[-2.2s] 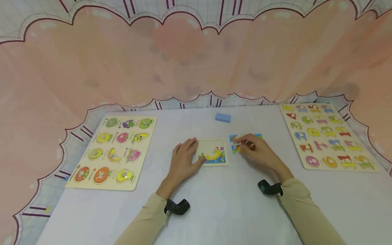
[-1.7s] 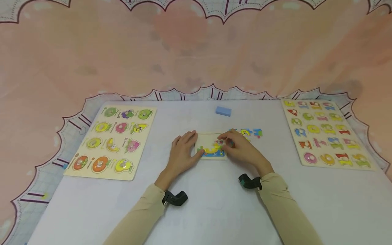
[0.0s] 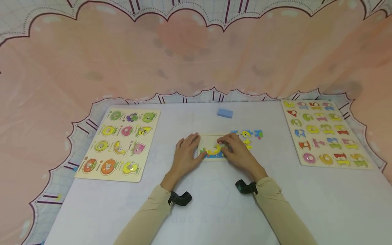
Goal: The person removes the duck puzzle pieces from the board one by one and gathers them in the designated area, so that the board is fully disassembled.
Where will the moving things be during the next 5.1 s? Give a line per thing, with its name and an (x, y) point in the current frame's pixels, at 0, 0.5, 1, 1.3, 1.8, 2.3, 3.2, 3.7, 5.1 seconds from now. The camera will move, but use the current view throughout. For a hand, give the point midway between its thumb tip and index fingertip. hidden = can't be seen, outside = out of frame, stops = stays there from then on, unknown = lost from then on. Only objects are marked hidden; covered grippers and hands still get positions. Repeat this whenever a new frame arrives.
pink and yellow jigsaw piece: (219, 145) (220, 145) (221, 144) (227, 143) (245, 143) (253, 140) (259, 144) stops
right hand: (215, 146) (215, 146) (220, 141) (226, 139) (239, 136) (247, 135) (257, 139) (257, 139) (203, 150)

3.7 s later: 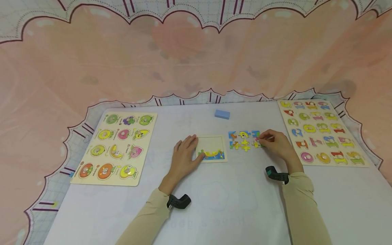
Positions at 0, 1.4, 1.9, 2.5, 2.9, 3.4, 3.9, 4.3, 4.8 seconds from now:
blue and green corner jigsaw piece: (202, 154) (202, 154) (202, 156) (202, 156) (202, 155) (201, 156) (201, 155) (205, 153) (216, 149)
right hand: (255, 139) (201, 151) (199, 153) (199, 153) (199, 153) (199, 152) (197, 151) (201, 148) (212, 145)

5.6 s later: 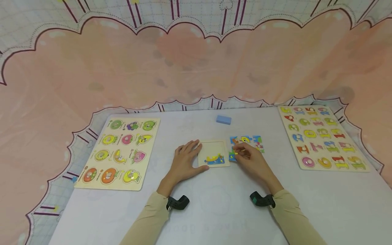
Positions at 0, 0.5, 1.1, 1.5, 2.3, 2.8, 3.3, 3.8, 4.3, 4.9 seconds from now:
blue and green corner jigsaw piece: (233, 157) (237, 162) stops
right hand: (230, 153) (234, 158) (234, 159) (234, 159) (216, 158) (203, 158) (206, 159) stops

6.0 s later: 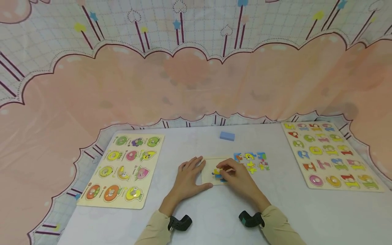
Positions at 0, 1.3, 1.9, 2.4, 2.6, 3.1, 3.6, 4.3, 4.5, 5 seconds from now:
yellow and blue edge jigsaw piece: (218, 174) (238, 172) (249, 174) (254, 177) (254, 179) (254, 180) (253, 180) (253, 179) (253, 180) (256, 181)
right hand: (214, 169) (237, 168) (248, 170) (252, 173) (252, 175) (251, 176) (250, 177) (250, 176) (250, 175) (242, 173)

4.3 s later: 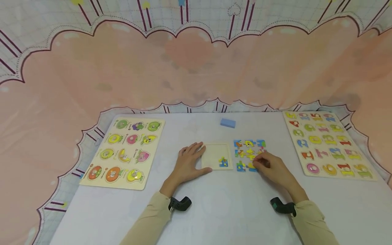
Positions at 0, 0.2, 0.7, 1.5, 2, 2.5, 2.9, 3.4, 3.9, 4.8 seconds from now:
blue, yellow and green corner jigsaw piece: (224, 163) (224, 163) (224, 163) (224, 163) (223, 163) (223, 163) (222, 162) (219, 161) (226, 157) (238, 156)
right hand: (249, 163) (249, 163) (242, 161) (220, 160) (216, 163) (216, 163) (216, 161) (214, 157) (221, 153) (233, 153)

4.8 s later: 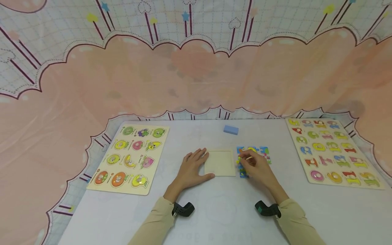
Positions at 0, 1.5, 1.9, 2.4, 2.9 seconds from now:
blue, yellow and green corner jigsaw piece: (241, 162) (265, 170) (267, 171) stops
right hand: (236, 159) (260, 164) (265, 165) stops

